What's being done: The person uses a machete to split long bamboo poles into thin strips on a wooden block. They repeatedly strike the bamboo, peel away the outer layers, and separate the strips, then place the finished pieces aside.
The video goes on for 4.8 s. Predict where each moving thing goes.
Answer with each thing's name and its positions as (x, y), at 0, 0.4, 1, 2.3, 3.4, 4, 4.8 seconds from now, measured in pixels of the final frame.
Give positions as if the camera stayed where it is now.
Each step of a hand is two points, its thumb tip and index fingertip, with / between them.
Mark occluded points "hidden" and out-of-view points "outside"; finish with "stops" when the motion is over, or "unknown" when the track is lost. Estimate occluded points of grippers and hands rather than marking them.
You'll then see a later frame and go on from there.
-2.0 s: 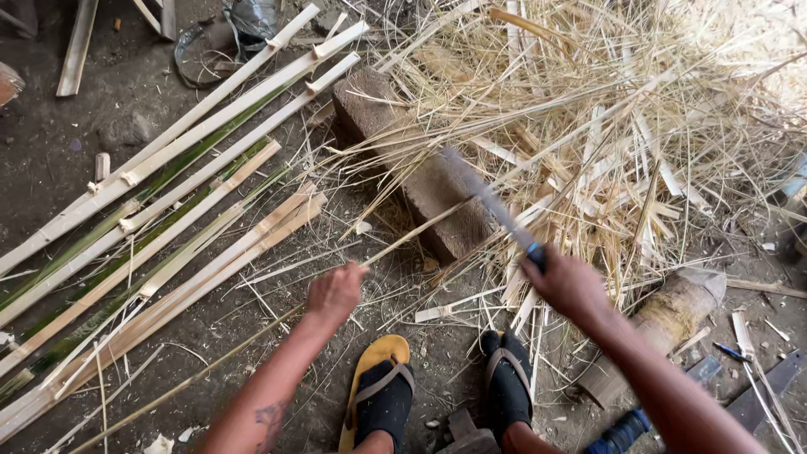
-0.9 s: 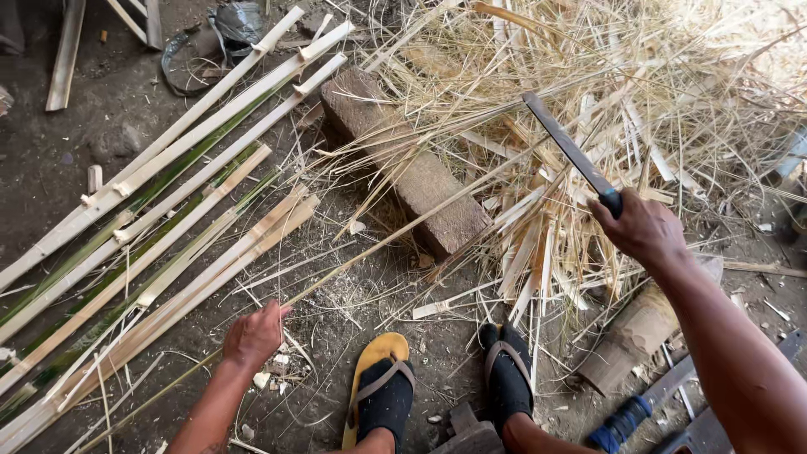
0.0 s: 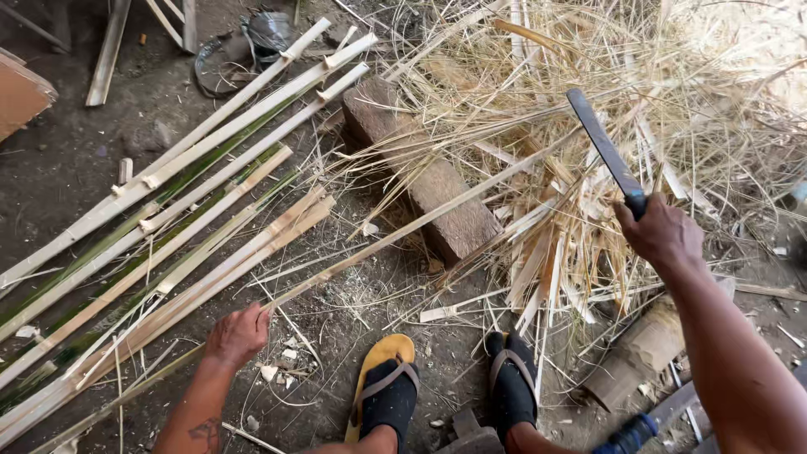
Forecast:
machete with dark handle: (608, 154) (647, 153) (612, 197) stops
long pale shaved bamboo strip: (300, 289) (298, 281) (271, 329) (164, 312) (275, 272) stops
left hand: (260, 315)/(255, 319) (261, 313)/(261, 310) (326, 299)/(314, 283) (151, 322)/(120, 307) (318, 272)/(324, 276) (388, 169)/(388, 179) (449, 97)/(420, 76)
right hand: (604, 205)/(634, 218) (619, 209)/(645, 228) (485, 233)/(467, 194) (269, 242)/(277, 216) (441, 212)/(449, 207) (577, 234)/(587, 218) (542, 243)/(537, 245)

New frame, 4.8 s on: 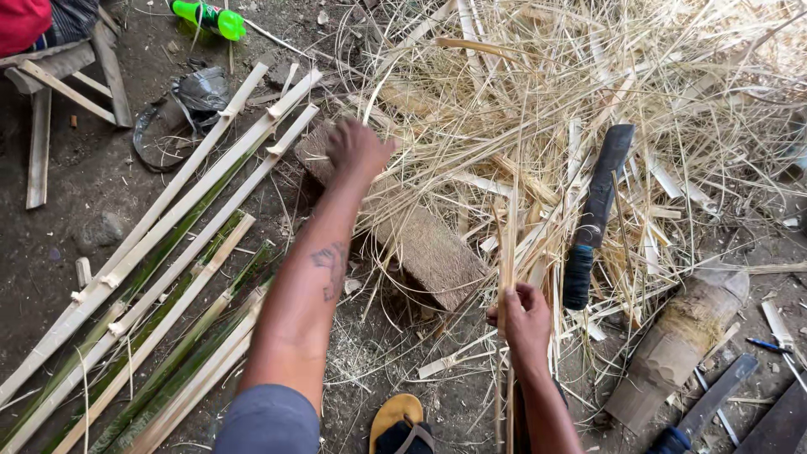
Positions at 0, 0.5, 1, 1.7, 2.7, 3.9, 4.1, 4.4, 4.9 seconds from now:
machete with dark handle: (596, 212) (596, 212) (600, 220) (596, 231) (763, 214) (465, 320) (446, 248) (517, 240) (595, 268)
bunch of thin bamboo shavings: (441, 170) (440, 212) (439, 201) (434, 243) (451, 231) (565, 185) hidden hidden hidden
short flat bamboo scrap: (438, 366) (438, 366) (438, 366) (438, 366) (438, 366) (438, 366) (438, 366) (460, 347) (498, 299)
left hand: (387, 143)/(353, 123) (450, 197)/(398, 176) (428, 224)/(416, 212) (409, 283)/(400, 263) (416, 274)/(408, 278) (391, 251)/(398, 242) (445, 364)/(416, 315) (449, 371)/(439, 322) (456, 302)/(462, 300)
right hand: (511, 292)/(507, 291) (427, 250)/(434, 240) (563, 281)/(605, 276) (561, 311)/(597, 299) (530, 368)/(544, 360) (451, 389)/(459, 385) (457, 318)/(465, 309) (515, 304)/(522, 300) (568, 355)/(584, 331)

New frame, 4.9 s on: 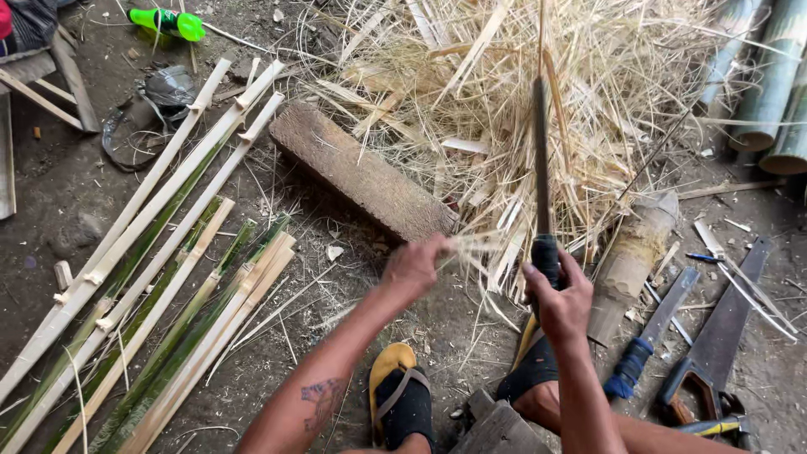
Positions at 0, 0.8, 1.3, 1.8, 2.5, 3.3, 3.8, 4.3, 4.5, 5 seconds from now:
machete with dark handle: (542, 195) (440, 248) (392, 220) (370, 204) (277, 259) (360, 258) (310, 281) (287, 300) (296, 292) (262, 310)
long pale bamboo slat with nodes: (141, 280) (141, 280) (141, 280) (141, 280) (91, 316) (244, 273) (194, 303) stops
long green-skinned bamboo slat: (139, 262) (139, 262) (139, 262) (139, 262) (139, 262) (139, 262) (139, 262) (139, 262) (139, 262) (92, 284)
left hand: (428, 249)/(433, 247) (354, 228)/(343, 225) (314, 258)/(313, 260) (233, 299)/(236, 302) (144, 288)/(120, 264) (329, 197)/(314, 164) (220, 399)/(218, 392) (155, 370)/(130, 347) (151, 350)/(123, 336) (31, 361)/(12, 351)
right hand: (526, 266)/(538, 247) (451, 309)/(463, 277) (395, 266)/(404, 260) (374, 279)/(381, 269) (311, 308)/(316, 298) (371, 285)/(366, 284) (331, 334)/(340, 328) (336, 342)/(339, 321) (335, 337)/(339, 316) (294, 337)/(300, 332)

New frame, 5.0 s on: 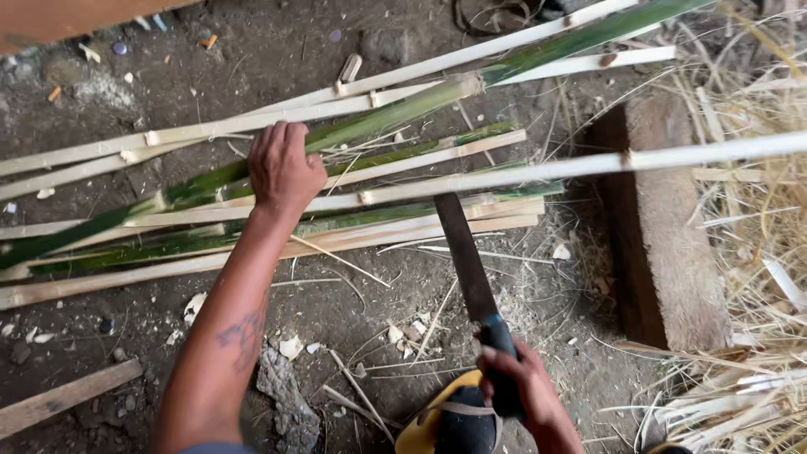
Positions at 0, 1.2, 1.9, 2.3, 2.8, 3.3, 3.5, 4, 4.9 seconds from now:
machete with dark handle: (475, 290) (729, 401) (704, 386) (736, 403) (583, 336) (627, 314) (636, 312) (787, 340) outside
long green-skinned bamboo slat: (359, 125) (610, 269) (637, 285) (640, 294) (621, 268) (684, 265) (674, 270) (746, 279) (754, 294)
left hand: (304, 157)/(303, 139) (531, 284)/(527, 271) (419, 284)/(436, 262) (637, 267)/(627, 273) (505, 242)/(500, 240) (548, 270)/(556, 259) (541, 257)/(525, 247) (513, 268)/(500, 274) (619, 287)/(601, 279)
right hand: (487, 348)/(483, 340) (641, 426)/(639, 423) (622, 411)/(621, 413) (630, 427)/(637, 429) (586, 430)/(618, 406) (632, 383)/(643, 368) (700, 404)/(702, 374) (787, 428)/(798, 424) (782, 435)/(791, 432)

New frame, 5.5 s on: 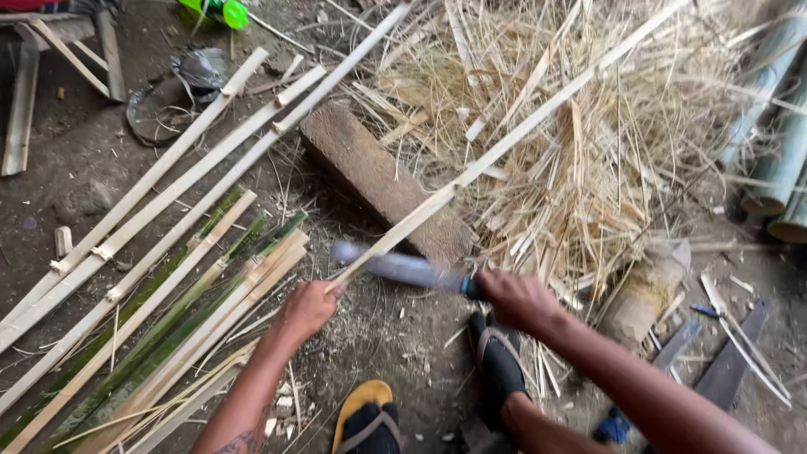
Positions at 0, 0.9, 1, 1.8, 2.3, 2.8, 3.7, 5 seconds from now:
machete with dark handle: (416, 271) (430, 252) (408, 279) (426, 252) (472, 195) (477, 202) (472, 209) (445, 242)
long green-skinned bamboo slat: (429, 208) (420, 219) (415, 224) (413, 225) (406, 217) (403, 221) (422, 214) (423, 217)
left hand: (332, 288)/(327, 301) (341, 289)/(340, 289) (335, 295)/(338, 291) (319, 306)/(312, 322) (343, 274)/(322, 255) (328, 293)/(321, 297) (357, 265)/(357, 273) (351, 277)/(351, 284)
right hand: (505, 270)/(498, 259) (501, 296)/(494, 283) (493, 292)/(483, 276) (496, 291)/(488, 278) (527, 260)/(526, 247) (522, 260)/(519, 248) (507, 275)/(510, 267) (526, 273)/(519, 261)

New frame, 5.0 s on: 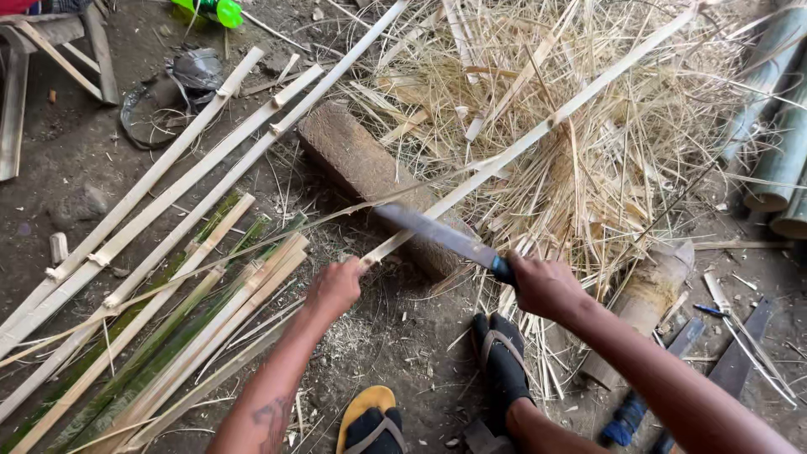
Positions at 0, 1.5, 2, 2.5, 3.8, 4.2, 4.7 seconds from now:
machete with dark handle: (449, 240) (546, 269) (487, 302) (472, 294) (476, 292) (463, 312) (463, 307)
long green-skinned bamboo slat: (429, 214) (395, 234) stops
thin bamboo sliver: (271, 238) (359, 223) (449, 268) (390, 355) (345, 370) (517, 326) (336, 290)
left hand: (356, 275)/(356, 282) (319, 234)/(318, 239) (354, 344)/(356, 345) (328, 358)/(330, 354) (405, 284)/(405, 290) (507, 291)/(511, 286) (282, 296)/(278, 253)
right hand: (531, 270)/(524, 259) (538, 315)/(547, 301) (473, 353)/(481, 353) (466, 352)/(477, 339) (461, 358)/(471, 348) (450, 366)/(458, 362) (447, 365)/(454, 360)

